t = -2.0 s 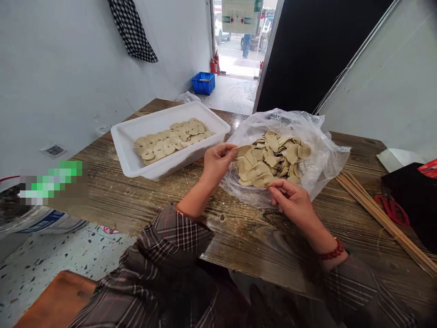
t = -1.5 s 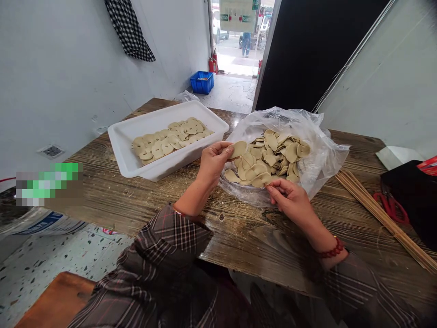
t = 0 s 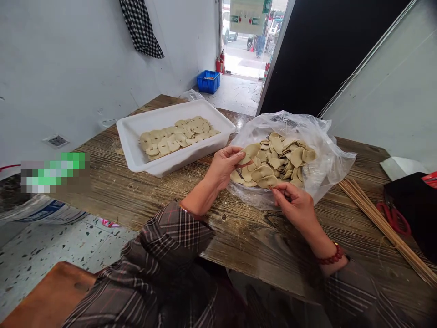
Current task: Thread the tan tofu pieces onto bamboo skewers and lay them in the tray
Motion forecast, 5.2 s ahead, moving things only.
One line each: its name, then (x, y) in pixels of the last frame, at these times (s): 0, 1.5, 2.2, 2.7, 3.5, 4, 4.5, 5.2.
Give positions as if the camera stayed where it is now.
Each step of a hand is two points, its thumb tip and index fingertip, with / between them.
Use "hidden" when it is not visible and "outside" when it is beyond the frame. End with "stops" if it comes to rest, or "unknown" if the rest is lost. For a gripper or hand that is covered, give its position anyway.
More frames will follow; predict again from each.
bamboo skewer with tofu slices: (263, 173) (262, 174) (262, 173) (260, 173) (259, 171) (269, 164) (280, 159) (278, 159)
tan tofu slice: (250, 152) (252, 155) (256, 159) (257, 158) (258, 158) (264, 154) (278, 149) (273, 149)
left hand: (250, 153)/(245, 154) (251, 158)/(246, 158) (256, 159)/(251, 158) (257, 158)/(259, 157) (261, 160)/(261, 159) (255, 156)/(255, 154) (239, 168)/(248, 167) (250, 162)/(251, 164)
right hand: (273, 191)/(270, 193) (271, 189)/(270, 194) (272, 187)/(270, 192) (269, 189)/(266, 192) (271, 189)/(266, 192) (280, 184)/(274, 184) (287, 180)/(281, 179) (286, 180)/(279, 179)

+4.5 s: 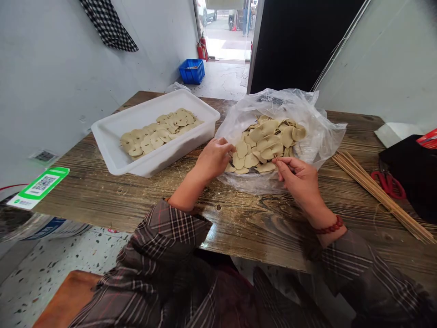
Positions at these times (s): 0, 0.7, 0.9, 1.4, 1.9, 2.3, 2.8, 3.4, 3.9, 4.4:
bamboo skewer with tofu slices: (268, 142) (265, 143) (262, 145) (249, 157) (247, 159) stops
tan tofu slice: (264, 131) (259, 133) (255, 137) (241, 150) (240, 154) stops
tan tofu slice: (240, 149) (241, 150) (229, 142) (225, 138) (222, 135) (223, 136) (228, 140) (224, 139) (226, 140) (228, 142)
left hand: (227, 157)/(237, 155) (237, 150)/(238, 152) (228, 139)/(228, 141) (226, 142)/(223, 137) (221, 139)/(220, 134) (222, 139)/(223, 136) (226, 142)/(228, 141) (223, 139)/(220, 136) (225, 140)/(223, 138) (226, 141)/(226, 138)
right hand: (276, 162)/(271, 163) (275, 163)/(269, 162) (273, 165)/(267, 165) (264, 174)/(260, 174) (263, 177)/(258, 177) stops

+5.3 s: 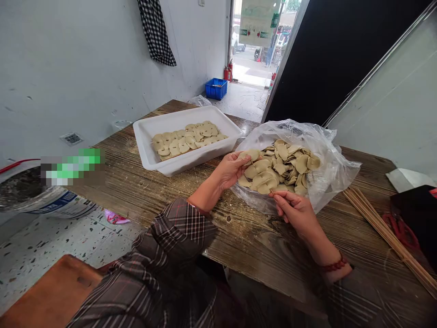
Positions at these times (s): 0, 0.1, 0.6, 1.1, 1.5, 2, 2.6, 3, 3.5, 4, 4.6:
bamboo skewer with tofu slices: (258, 172) (258, 173) (260, 171) (259, 172) (263, 172) (269, 170) (265, 167) (266, 167) (262, 168) (261, 171) (264, 147)
tan tofu slice: (256, 169) (256, 169) (257, 169) (257, 170) (261, 170) (265, 165) (263, 163) (264, 163) (259, 165) (260, 167) (261, 143)
tan tofu slice: (249, 157) (249, 157) (252, 156) (255, 159) (259, 158) (259, 156) (257, 151) (258, 152) (255, 156) (256, 158) (254, 130)
left hand: (256, 157)/(257, 156) (255, 157)/(257, 155) (256, 156)/(259, 156) (260, 160)/(262, 159) (258, 156)/(262, 158) (274, 170)/(272, 170) (275, 174)/(267, 157) (276, 176)/(267, 164) (251, 153)/(251, 153) (252, 157)/(251, 159) (259, 165)/(260, 164)
right hand: (274, 196)/(268, 197) (274, 196)/(269, 198) (274, 195)/(268, 197) (272, 195)/(267, 197) (276, 194)/(270, 196) (279, 192)/(273, 191) (272, 193)/(267, 195) (273, 192)/(269, 197) (273, 194)/(268, 196) (275, 198)/(272, 196) (280, 176)/(276, 173)

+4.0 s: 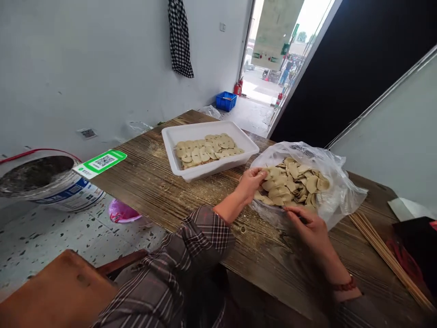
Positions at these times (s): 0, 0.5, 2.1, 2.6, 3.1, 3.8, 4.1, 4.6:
bamboo skewer with tofu slices: (277, 185) (283, 164) hidden hidden hidden hidden hidden hidden
tan tofu slice: (275, 181) (281, 160) hidden hidden hidden hidden hidden hidden
tan tofu slice: (272, 173) (275, 148) hidden hidden hidden hidden hidden hidden
left hand: (271, 172)/(268, 173) (275, 179)/(276, 179) (282, 181)/(282, 182) (282, 174)/(278, 173) (279, 170)/(278, 171) (271, 166)/(269, 167) stops
right hand: (289, 213)/(284, 211) (298, 192)/(293, 189) unknown

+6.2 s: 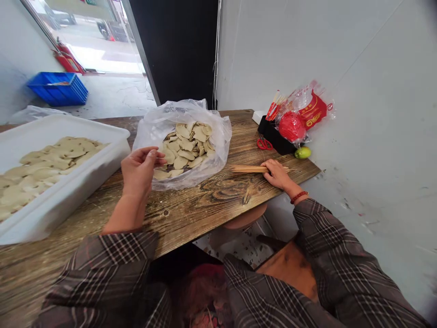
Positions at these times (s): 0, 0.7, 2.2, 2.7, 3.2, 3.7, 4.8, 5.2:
bundle of bamboo skewers: (259, 169) (262, 174) (254, 177) (256, 176) (264, 164) (259, 158) stops
small bunch of bamboo skewers: hidden hidden (232, 175) (179, 145) (182, 143) (196, 146) (184, 151) (186, 150)
single bamboo skewer: hidden hidden hidden hidden (219, 153) (221, 155) (256, 145) (268, 126)
left hand: (158, 151)/(159, 149) (234, 177)/(232, 179) (212, 177)/(213, 177) (154, 172)/(150, 181) (165, 167)/(163, 175) (173, 172)/(172, 178) (169, 171)/(168, 178) (169, 171)/(168, 177)
right hand: (265, 173)/(260, 170) (257, 174)/(250, 171) (257, 175)/(251, 172) (256, 176)/(250, 169) (248, 161)/(246, 152) (227, 153)/(221, 154) (258, 152)/(258, 154) (275, 135)/(270, 134)

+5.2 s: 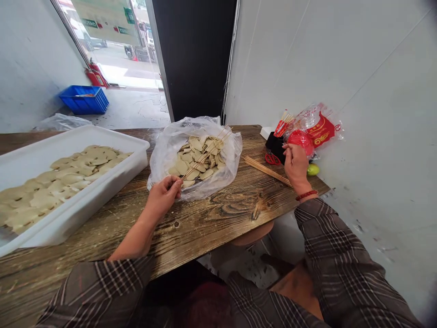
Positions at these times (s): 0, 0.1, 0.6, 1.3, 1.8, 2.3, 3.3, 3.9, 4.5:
small bunch of bamboo skewers: (200, 162) (200, 162) (201, 163) (210, 165) (211, 169) (207, 171) (203, 175) (198, 173) (197, 172)
single bamboo skewer: (279, 142) (268, 149) (263, 165) hidden hidden hidden hidden hidden hidden
single bamboo skewer: hidden hidden hidden (228, 152) (225, 159) (253, 156) (262, 151) (282, 166) (257, 176)
right hand: (286, 152)/(280, 150) (277, 159)/(273, 158) (267, 170)/(265, 166) (247, 144)/(244, 139) (243, 149)/(241, 149) (266, 148)/(267, 150) (275, 151)/(275, 152) (296, 164)/(296, 168) (261, 177)/(259, 176)

